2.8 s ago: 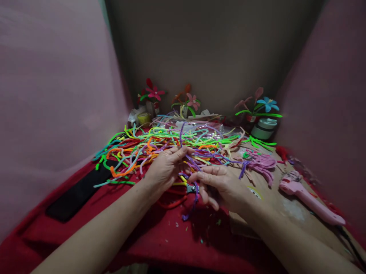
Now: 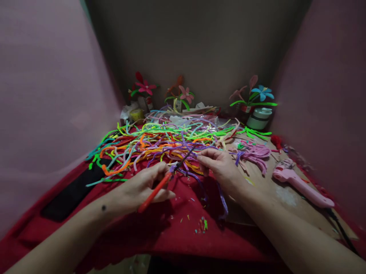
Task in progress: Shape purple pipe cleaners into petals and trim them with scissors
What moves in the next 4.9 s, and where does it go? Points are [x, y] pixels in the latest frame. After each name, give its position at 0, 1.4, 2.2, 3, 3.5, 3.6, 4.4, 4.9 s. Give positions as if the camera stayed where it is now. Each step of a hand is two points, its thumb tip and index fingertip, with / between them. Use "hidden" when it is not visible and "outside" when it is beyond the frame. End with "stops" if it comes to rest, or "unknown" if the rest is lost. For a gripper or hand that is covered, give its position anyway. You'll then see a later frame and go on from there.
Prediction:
purple pipe cleaner: [213, 169] [215, 166] [215, 163] [204, 181] [204, 181] [204, 181] [205, 172] [212, 167]
red and yellow handled scissors: hidden [182, 160] [175, 156] [170, 148] [172, 146] [172, 147] [155, 143] [179, 162]
right hand: [196, 156]/[197, 162] [202, 152]/[202, 156] [203, 149]/[201, 147] [188, 168]/[188, 171] [187, 173]/[191, 178] [187, 174]/[192, 180] [192, 165]/[195, 168] [201, 158]/[201, 159]

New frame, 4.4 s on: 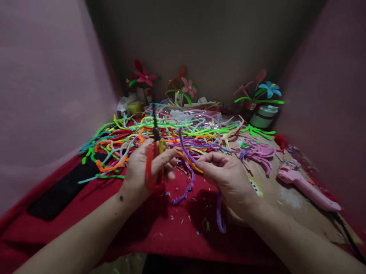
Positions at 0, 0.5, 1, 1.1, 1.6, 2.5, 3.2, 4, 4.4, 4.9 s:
purple pipe cleaner: [210, 172] [218, 167] [219, 165] [219, 165] [218, 169] [193, 187] [191, 194] [211, 175] stops
red and yellow handled scissors: [157, 139] [181, 160] [181, 162] [181, 162] [176, 154] [155, 137] [154, 139] [175, 156] [182, 162] [181, 163]
left hand: [178, 149]/[170, 150] [167, 172]/[173, 163] [167, 170]/[171, 166] [167, 169]/[170, 166] [180, 169]/[176, 161] [180, 164]/[177, 166] [179, 160]/[178, 161] unknown
right hand: [197, 164]/[200, 167] [206, 156]/[206, 157] [208, 155]/[205, 155] [207, 154]/[206, 155] [203, 156]/[204, 158] [177, 191]/[190, 205] [185, 184]/[182, 181] [201, 159]/[202, 158] [202, 160]/[202, 162] [202, 162]/[202, 159]

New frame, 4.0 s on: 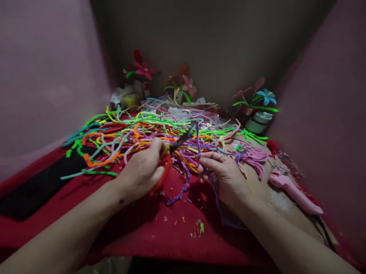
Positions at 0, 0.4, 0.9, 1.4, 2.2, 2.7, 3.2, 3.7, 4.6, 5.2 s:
purple pipe cleaner: [209, 177] [212, 177] [211, 177] [212, 178] [212, 184] [219, 180] [219, 181] [202, 195] [186, 198] [186, 198]
red and yellow handled scissors: [173, 155] [179, 162] [178, 162] [178, 162] [177, 153] [171, 152] [173, 161] [172, 166] stops
right hand: [200, 159]/[201, 159] [201, 160]/[201, 162] [201, 163]/[200, 160] [202, 163]/[203, 163] [195, 165]/[197, 166] [205, 159]/[200, 160] [201, 163]/[203, 164] [185, 175]/[190, 182] [180, 190]/[181, 203] [180, 190]/[182, 201]

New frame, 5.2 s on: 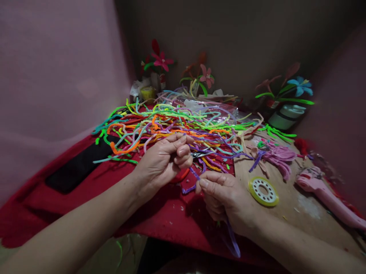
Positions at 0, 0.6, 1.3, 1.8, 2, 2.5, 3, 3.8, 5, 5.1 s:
purple pipe cleaner: [206, 190] [219, 191] [220, 192] [212, 191] [208, 191] [218, 187] [216, 193] [197, 176] [186, 171] [187, 177]
left hand: [188, 139]/[191, 142] [203, 165]/[211, 161] [208, 165]/[203, 171] [190, 137]/[189, 142] [187, 137]/[187, 139] [178, 127]/[179, 127] [201, 148]/[202, 151] [179, 129]/[181, 129] [158, 125]/[157, 119] [159, 126]/[158, 120]
right hand: [199, 182]/[201, 193] [209, 174]/[210, 184] [205, 176]/[205, 189] [200, 178]/[201, 189] [198, 182]/[200, 194] [204, 174]/[204, 187] [201, 175]/[202, 186] [199, 177]/[197, 187] [209, 206]/[238, 233] [197, 229]/[230, 255]

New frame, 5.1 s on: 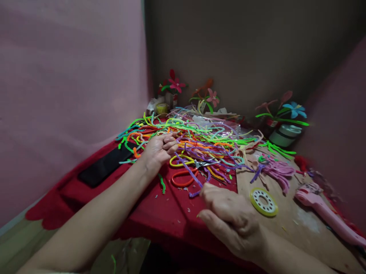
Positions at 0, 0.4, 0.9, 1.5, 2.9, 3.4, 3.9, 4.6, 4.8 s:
purple pipe cleaner: [196, 179] [198, 183] [198, 184] [204, 186] [193, 170] [209, 158] [206, 163] [218, 158] [221, 158]
left hand: [173, 137]/[173, 132] [174, 136]/[173, 133] [174, 137]/[174, 133] [171, 131]/[170, 128] [167, 122]/[168, 122] [204, 158]/[203, 156] [209, 167]/[208, 164] [187, 168]/[188, 167] [188, 168]/[190, 166]
right hand: [205, 213]/[228, 232] [206, 223]/[218, 243] [203, 229]/[224, 251] [211, 163]/[205, 167] [198, 176]/[190, 172] [211, 163]/[208, 167] [208, 167]/[210, 173] [221, 162]/[220, 163] [223, 160]/[222, 160]

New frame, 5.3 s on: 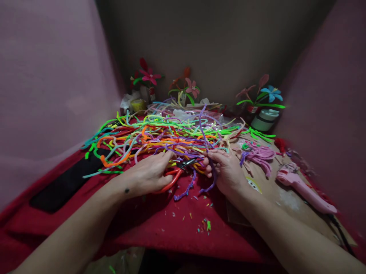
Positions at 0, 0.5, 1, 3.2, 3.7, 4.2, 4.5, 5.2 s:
purple pipe cleaner: [208, 154] [202, 150] [203, 154] [212, 149] [205, 147] [179, 143] [180, 150] [168, 148]
red and yellow handled scissors: [181, 166] [177, 158] [179, 158] [179, 159] [174, 171] stops
left hand: [173, 175]/[176, 165] [170, 166]/[181, 154] [169, 163]/[180, 154] [172, 168]/[185, 161] [174, 166]/[178, 162] [177, 125]/[178, 134] [162, 113]/[169, 114] [121, 93]/[132, 94]
right hand: [208, 154]/[208, 154] [204, 155]/[205, 157] [204, 158]/[204, 160] [207, 156]/[215, 159] [208, 150]/[207, 148] [197, 159]/[193, 165] [193, 168]/[187, 173] [189, 167]/[185, 176]

